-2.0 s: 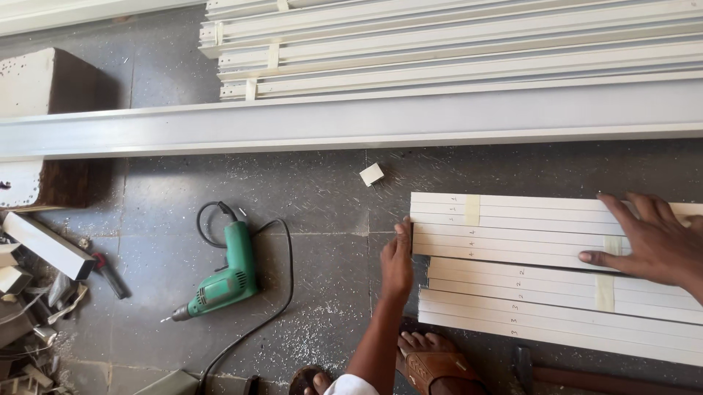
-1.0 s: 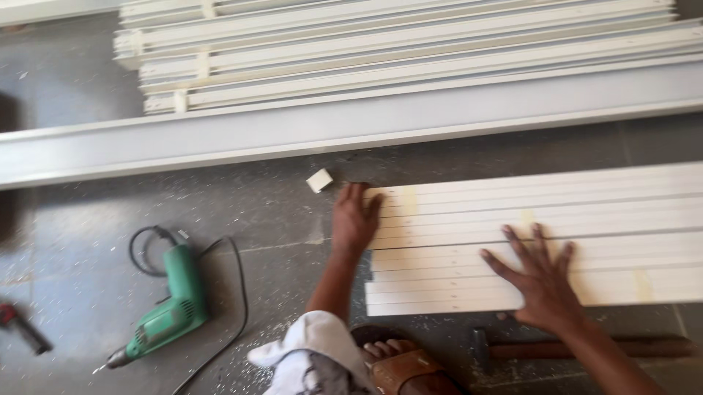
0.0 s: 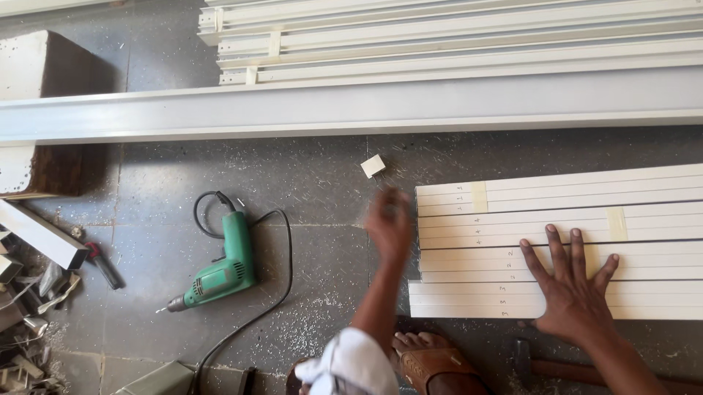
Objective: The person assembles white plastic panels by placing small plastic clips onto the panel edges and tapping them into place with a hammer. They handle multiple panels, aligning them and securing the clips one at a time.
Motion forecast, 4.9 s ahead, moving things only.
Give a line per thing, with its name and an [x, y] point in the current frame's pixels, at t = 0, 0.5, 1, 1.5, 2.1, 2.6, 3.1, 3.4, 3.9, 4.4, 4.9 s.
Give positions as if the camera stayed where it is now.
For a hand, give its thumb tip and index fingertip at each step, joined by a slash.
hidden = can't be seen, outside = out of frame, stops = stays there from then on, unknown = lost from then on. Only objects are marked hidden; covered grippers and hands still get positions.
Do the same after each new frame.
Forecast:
small white profile clip: [373, 167] [382, 215] [415, 316] [415, 315] [418, 317] [419, 317] [416, 310] [415, 317] [417, 304] stops
wooden-handled hammer: [582, 373] [582, 373] [582, 373] [587, 382] [548, 379] [505, 349] [487, 354] [503, 329] [501, 325] [502, 329] [477, 338]
taped bundle of white panels: [560, 226] [534, 228] stops
taped bundle of white panels: [560, 263] [540, 261] stops
taped bundle of white panels: [556, 300] [529, 318] stops
left hand: [405, 197]/[395, 186] [382, 222]/[375, 209] [408, 316]/[410, 300] [408, 315]/[410, 298] [409, 313]/[414, 298] [409, 316]/[414, 300] [411, 314]/[414, 297] [420, 320]/[418, 300] [420, 306]/[418, 289] stops
right hand: [522, 324]/[527, 239] [521, 322]/[527, 234] [471, 338]/[506, 269] [528, 385]/[545, 342] outside/[548, 360] [516, 378]/[499, 328] [489, 365]/[476, 324] [503, 344]/[504, 315] [498, 334]/[508, 312] [497, 337]/[505, 310] [496, 363]/[472, 319]

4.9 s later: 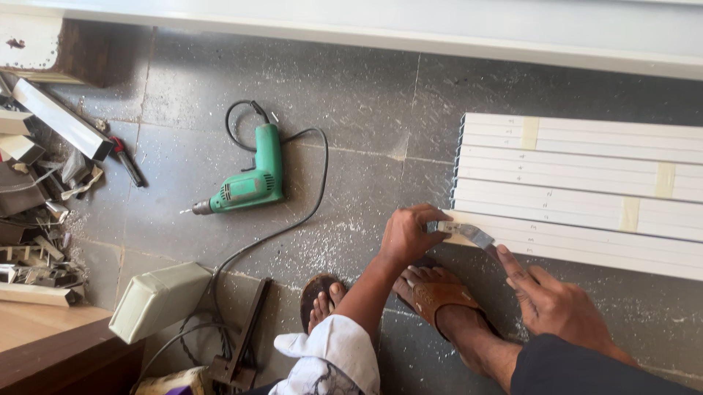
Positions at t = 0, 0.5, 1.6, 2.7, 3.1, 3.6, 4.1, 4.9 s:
small white profile clip: [451, 227] [450, 223] [452, 216] [472, 206] [471, 205] [469, 204] [466, 203] [467, 198]
wooden-handled hammer: [507, 263] [522, 253] [522, 257] [539, 265] [537, 263] [535, 261] [516, 236] [524, 247]
left hand: [446, 235]/[449, 219] [450, 228]/[448, 211] [449, 223]/[451, 206] [467, 213]/[467, 196] [461, 213]/[466, 195] [461, 212]/[465, 194] [460, 209]/[463, 192] [462, 206]/[468, 185]
right hand: [517, 292]/[505, 246] [519, 275]/[519, 232] [516, 270]/[521, 232] [530, 273]/[541, 243] [528, 271]/[538, 245] [527, 271]/[538, 242] [520, 258]/[526, 214] [518, 261]/[528, 231]

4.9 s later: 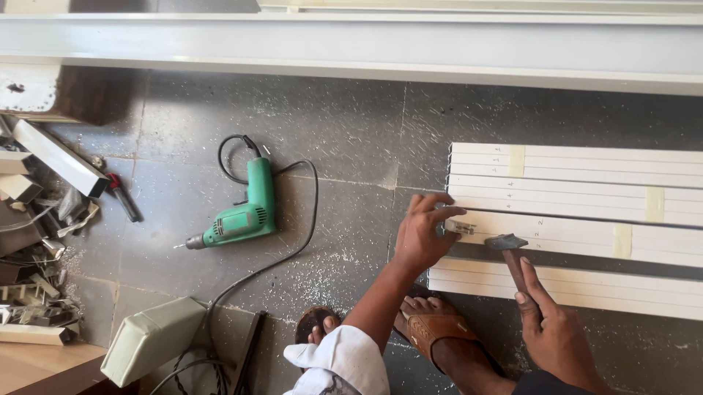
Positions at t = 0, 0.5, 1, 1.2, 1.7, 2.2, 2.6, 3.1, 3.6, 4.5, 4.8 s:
small white profile clip: [460, 227] [459, 224] [460, 223] [461, 222] [457, 227] [461, 217] [461, 216] [462, 214] [461, 212] [459, 202] [462, 201]
wooden-handled hammer: [520, 280] [521, 279] [522, 277] [531, 274] [498, 261] [524, 275] [531, 279] [528, 266] stops
left hand: [455, 236]/[461, 215] [457, 231]/[460, 215] [459, 232]/[460, 214] [458, 231]/[460, 214] [458, 235]/[458, 217] [461, 224]/[462, 207] [460, 224]/[461, 208] [460, 224]/[461, 207] [459, 222]/[459, 206] [457, 212]/[455, 193] [459, 211]/[457, 191]
right hand: [514, 293]/[524, 261] [513, 292]/[524, 259] [514, 292]/[526, 255] [520, 292]/[528, 253] [502, 287]/[503, 242] [518, 292]/[530, 266] [521, 299]/[524, 287] [523, 292]/[539, 250] [515, 287]/[527, 247] [520, 289]/[538, 253] [520, 289]/[538, 253]

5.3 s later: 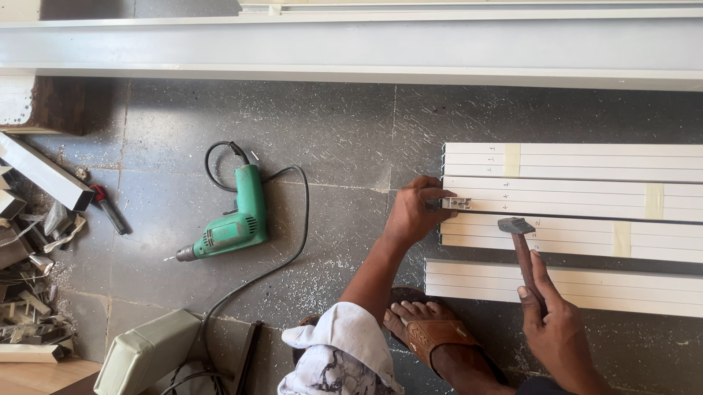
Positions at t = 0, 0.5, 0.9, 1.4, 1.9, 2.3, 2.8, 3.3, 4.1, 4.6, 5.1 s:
small white profile clip: [457, 203] [457, 205] [457, 205] [459, 204] [465, 186] [459, 192] [460, 192] [459, 193] [463, 186] stops
wooden-handled hammer: [527, 269] [524, 267] [522, 252] [515, 244] [531, 256] [530, 262] [532, 265] [533, 243] [536, 259] [533, 256] [531, 233]
left hand: [454, 212]/[453, 193] [454, 214]/[453, 195] [453, 213]/[452, 194] [457, 216]/[453, 195] [468, 201]/[458, 180] [455, 203]/[453, 183] [455, 203]/[453, 184] [453, 203]/[452, 185] [459, 198]/[455, 178] stops
right hand: [518, 288]/[535, 253] [516, 285]/[531, 247] [511, 274]/[525, 231] [510, 271]/[521, 230] [522, 276]/[541, 242] [519, 277]/[540, 243] [521, 276]/[538, 245] [524, 271]/[539, 229] [528, 281]/[547, 241] [525, 277]/[544, 237] [521, 258]/[536, 218]

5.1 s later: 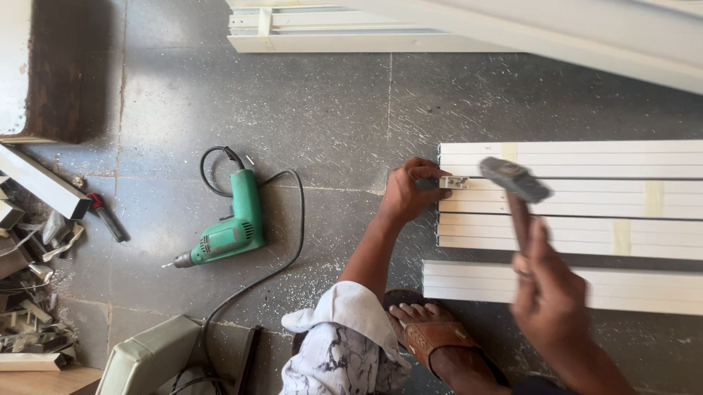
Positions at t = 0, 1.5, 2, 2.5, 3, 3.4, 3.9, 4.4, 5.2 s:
small white profile clip: [454, 182] [454, 172] [455, 174] [456, 175] [449, 166] [458, 168] [457, 164] stops
wooden-handled hammer: [523, 233] [543, 275] [528, 260] [517, 227] [538, 262] [531, 272] [528, 274] [528, 275] [510, 210]
left hand: [448, 194]/[445, 175] [453, 185]/[450, 164] [454, 188]/[449, 167] [452, 188]/[444, 165] [455, 182]/[447, 162] [460, 180]/[458, 160] [455, 177]/[454, 157] stops
right hand: [513, 259]/[528, 218] [546, 268]/[526, 276] [527, 284]/[536, 251] [505, 251]/[521, 209] [555, 253]/[506, 235] [538, 260]/[518, 251] [533, 260]/[514, 257] [531, 260]/[513, 256] [502, 237]/[519, 196]

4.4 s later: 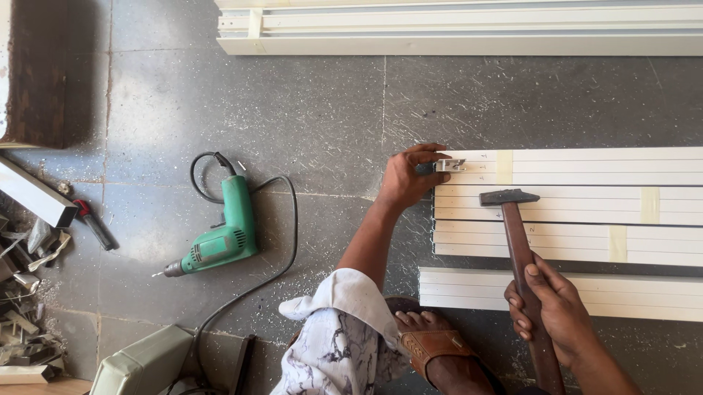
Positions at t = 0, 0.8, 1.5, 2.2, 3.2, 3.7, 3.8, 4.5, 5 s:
small white profile clip: [450, 166] [449, 163] [449, 157] [450, 156] [366, 180] stops
wooden-handled hammer: [525, 274] [505, 208] [524, 238] [515, 208] outside stops
taped bundle of white panels: [568, 241] [568, 241] [568, 241] [568, 241] [568, 241] [568, 241] [568, 241] [582, 236] [579, 248]
taped bundle of white panels: [561, 293] [561, 293] [561, 293] [561, 293] [561, 293] [579, 311] [578, 301] [576, 291] [576, 291]
left hand: [448, 178]/[448, 157] [445, 176]/[446, 156] [446, 169]/[444, 148] [445, 168]/[444, 147] [383, 226]/[376, 224] [448, 304]/[427, 271] [436, 277]/[416, 269] [454, 263]/[431, 235] [455, 264]/[429, 236]
right hand: [528, 259]/[509, 255] [498, 237]/[514, 195] [519, 264]/[536, 234] [513, 243]/[533, 206] [509, 326]/[502, 281] [565, 316]/[571, 275] [566, 310]/[574, 271] [593, 276]/[605, 254] [592, 264]/[586, 227]

